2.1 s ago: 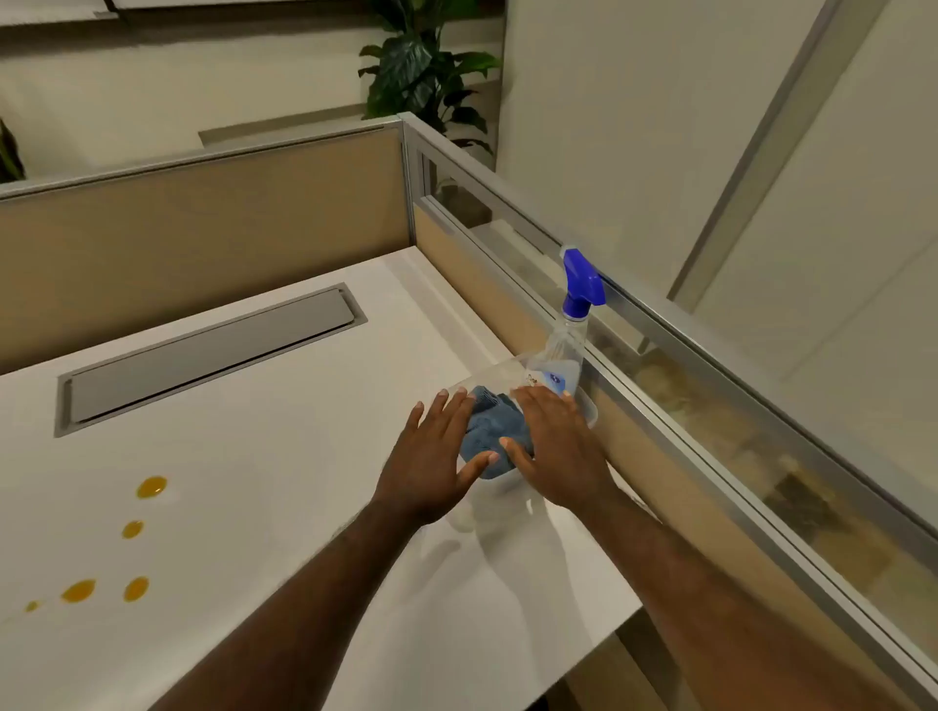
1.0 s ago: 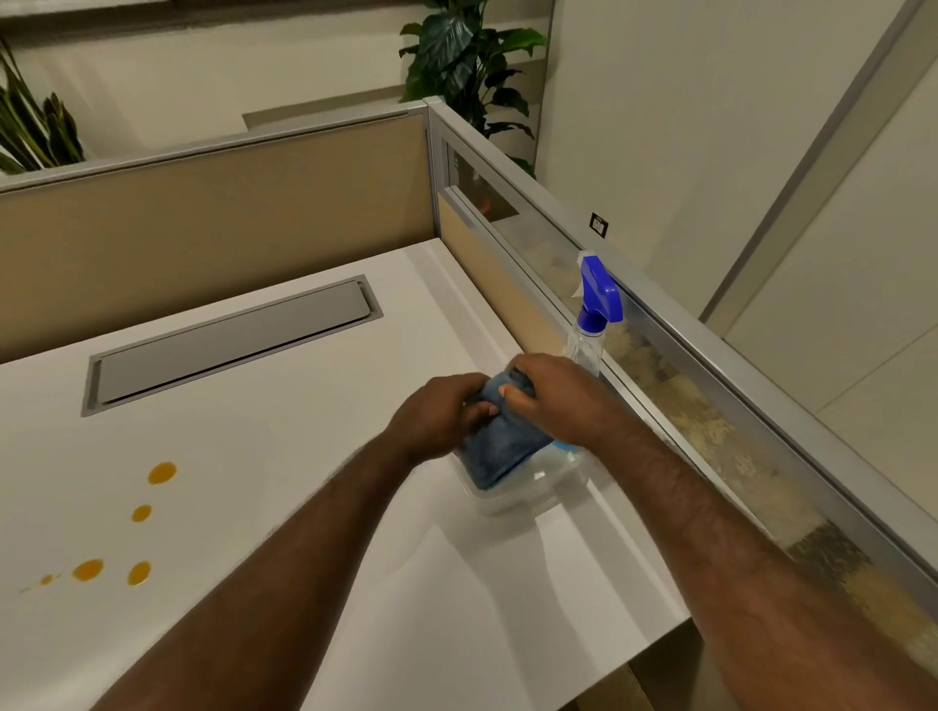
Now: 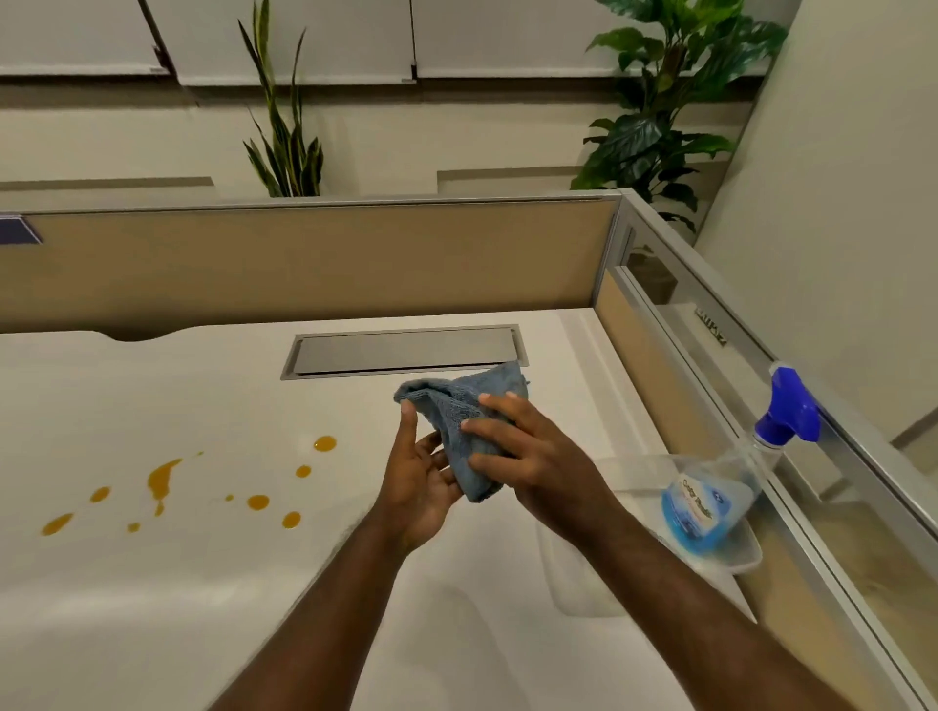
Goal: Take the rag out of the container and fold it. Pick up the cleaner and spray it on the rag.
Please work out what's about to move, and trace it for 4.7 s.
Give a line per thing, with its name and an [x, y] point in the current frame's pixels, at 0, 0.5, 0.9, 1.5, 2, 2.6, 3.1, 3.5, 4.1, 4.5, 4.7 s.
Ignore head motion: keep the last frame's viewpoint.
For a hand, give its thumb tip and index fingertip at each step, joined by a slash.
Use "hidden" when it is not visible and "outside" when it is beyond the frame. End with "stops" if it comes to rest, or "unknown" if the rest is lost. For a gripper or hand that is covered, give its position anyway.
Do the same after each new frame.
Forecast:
blue microfiber rag: [462, 415] [474, 422] [482, 420] [504, 411] [507, 414] [472, 412] [475, 417] [477, 402] [471, 383] [443, 363] [437, 364]
clear spray cleaner bottle with blue trigger: [733, 472] [733, 472] [733, 472] [733, 472] [733, 472] [733, 472] [717, 459] [691, 444] [587, 441] [521, 479] [517, 480]
left hand: [412, 406]/[468, 421] [393, 414]/[471, 394] [415, 413]/[487, 401] [438, 401]/[493, 395] [458, 399]/[494, 396] [432, 387]/[466, 386] [439, 387]/[472, 386] [433, 374]/[469, 373] [433, 355]/[465, 351] [415, 345]/[455, 344] [405, 345]/[447, 345]
right hand: [484, 469]/[477, 460] [552, 464]/[566, 414] [521, 457]/[535, 427] [447, 439]/[451, 390] [470, 420]/[468, 383] [729, 443]/[806, 437] [724, 395]/[735, 397] [701, 380]/[717, 377] [577, 357]/[591, 338] [482, 395]/[497, 376] [474, 395]/[491, 375]

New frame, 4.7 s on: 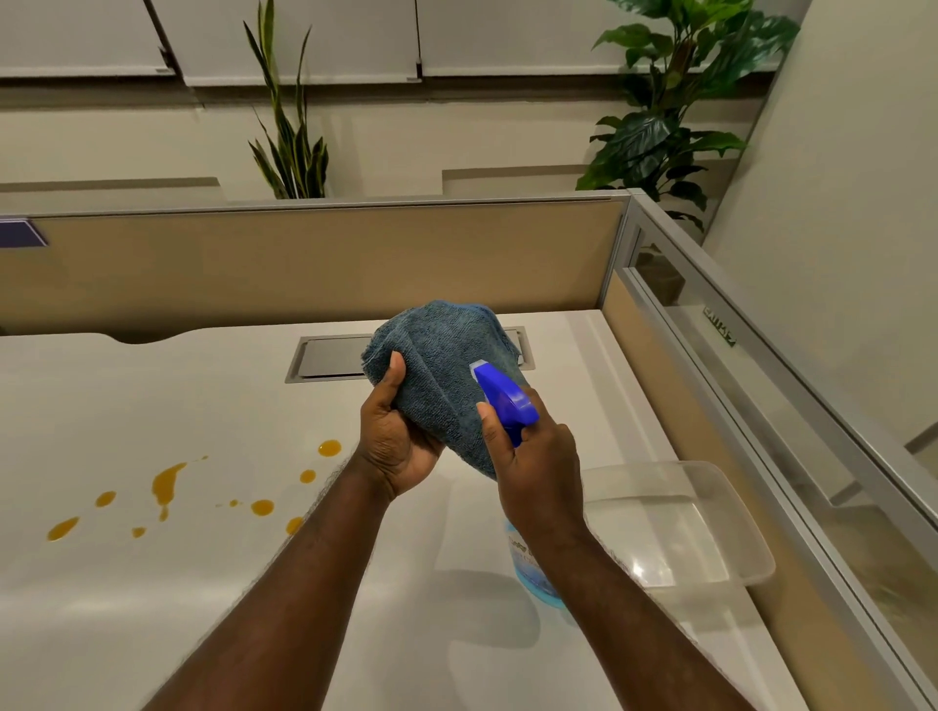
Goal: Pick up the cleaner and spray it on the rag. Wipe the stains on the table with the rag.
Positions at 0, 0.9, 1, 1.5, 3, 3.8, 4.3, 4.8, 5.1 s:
blue microfiber rag: [443, 372] [434, 383] [432, 382] [408, 395] [329, 672] [384, 581] [330, 571] [312, 572] [342, 541]
clear spray cleaner bottle with blue trigger: [525, 491] [522, 500] [522, 501] [519, 486] [475, 499] stops
left hand: [410, 354]/[454, 352] [398, 361]/[443, 354] [395, 359]/[442, 352] [350, 381]/[398, 366] [213, 631]/[327, 593] [123, 666]/[107, 615] [48, 682]/[52, 606] [41, 678]/[47, 607] [35, 678]/[51, 608]
right hand: [481, 406]/[498, 385] [487, 424]/[504, 402] [486, 424]/[504, 403] [511, 421]/[528, 406] [464, 601]/[382, 609] [364, 585]/[387, 564] [277, 552]/[322, 525] [262, 590]/[310, 526] [312, 526]/[356, 493]

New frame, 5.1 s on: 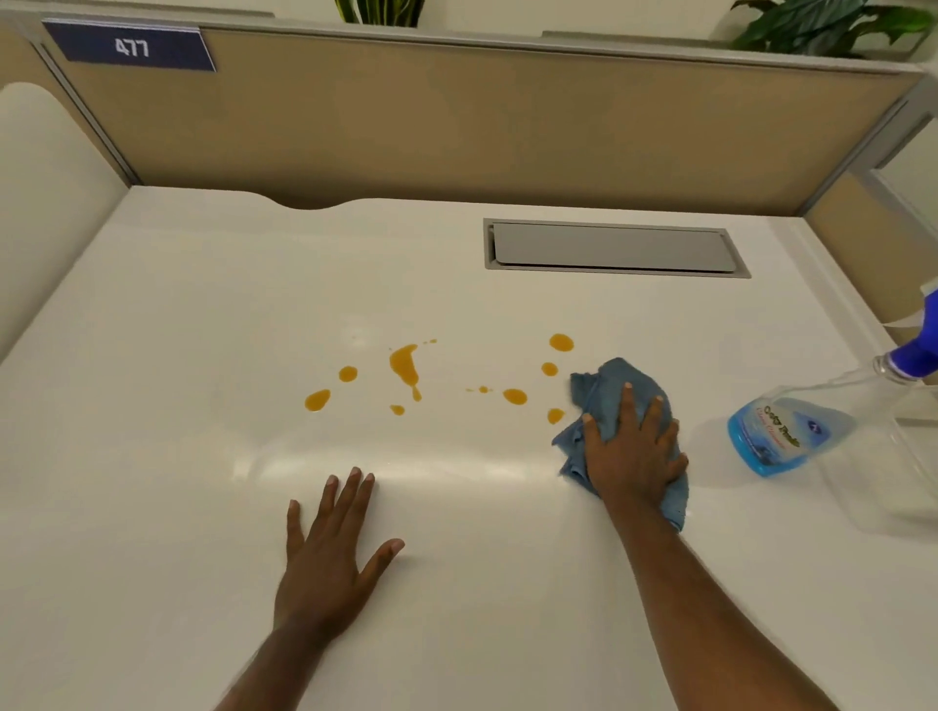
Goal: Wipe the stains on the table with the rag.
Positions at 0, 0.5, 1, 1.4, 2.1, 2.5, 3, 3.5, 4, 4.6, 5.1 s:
blue microfiber rag: [623, 435] [581, 433] [596, 396] [558, 361] [542, 393] [427, 413] [476, 324] [369, 348] [374, 407] [388, 422] [331, 451]
left hand: [391, 537]/[363, 475] [395, 536]/[367, 473] [395, 536]/[367, 473] [400, 535]/[366, 472] [398, 535]/[367, 472] [362, 538]/[339, 474] [271, 508]/[250, 448] [269, 507]/[247, 445] [259, 503]/[238, 446] [256, 508]/[233, 448] [213, 515]/[191, 461]
right hand: [589, 419]/[629, 391] [549, 428]/[571, 390] [561, 386]/[589, 352] [518, 359]/[530, 324] [509, 388]/[526, 350] [396, 429]/[401, 380] [446, 314]/[473, 288] [342, 353]/[336, 320] [350, 422]/[347, 382] [344, 431]/[356, 390] [293, 485]/[298, 438]

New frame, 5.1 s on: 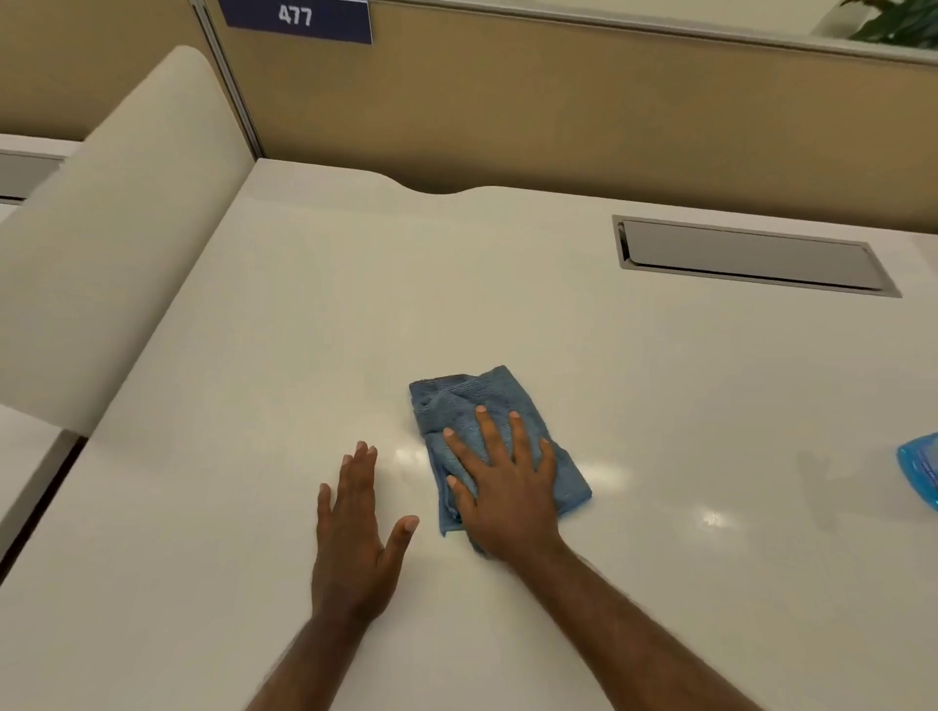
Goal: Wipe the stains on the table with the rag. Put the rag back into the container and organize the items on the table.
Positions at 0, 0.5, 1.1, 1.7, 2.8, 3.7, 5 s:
blue microfiber rag: [492, 447] [750, 497] [692, 532] [586, 577] outside outside outside
left hand: [409, 508]/[370, 448] [459, 557]/[420, 485] [555, 658]/[500, 565] [496, 709]/[434, 581] outside outside outside
right hand: [456, 479]/[457, 432] [703, 501]/[728, 459] [633, 554]/[643, 497] [585, 558]/[585, 509] outside outside outside

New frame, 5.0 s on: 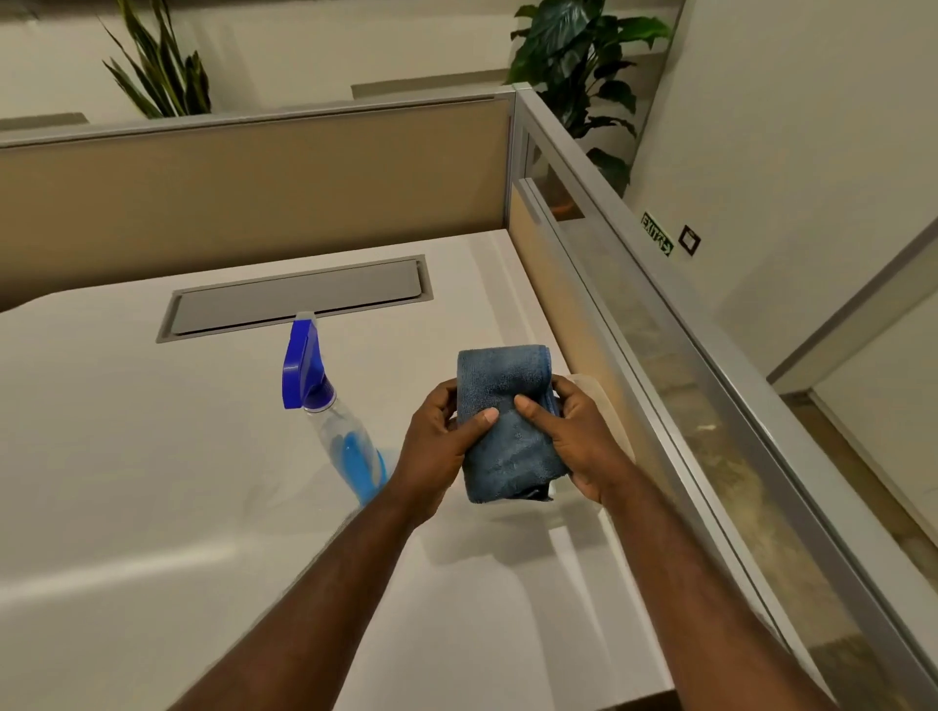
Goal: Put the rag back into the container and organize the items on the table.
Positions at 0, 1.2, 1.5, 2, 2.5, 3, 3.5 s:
blue microfiber rag: [507, 421] [495, 448] [486, 451] [497, 455] stops
clear spray cleaner bottle with blue trigger: [337, 425] [337, 425] [337, 425] [341, 420] [485, 359] [593, 381] [597, 389]
left hand: [493, 409]/[483, 380] [487, 542]/[441, 448] [457, 554]/[440, 498] [372, 546]/[317, 480] [374, 547]/[328, 483] stops
right hand: [512, 398]/[519, 378] [496, 474]/[480, 417] [451, 441]/[450, 413] [310, 455]/[362, 409] [461, 382]/[509, 353] [569, 399]/[606, 376] [571, 409]/[623, 382]

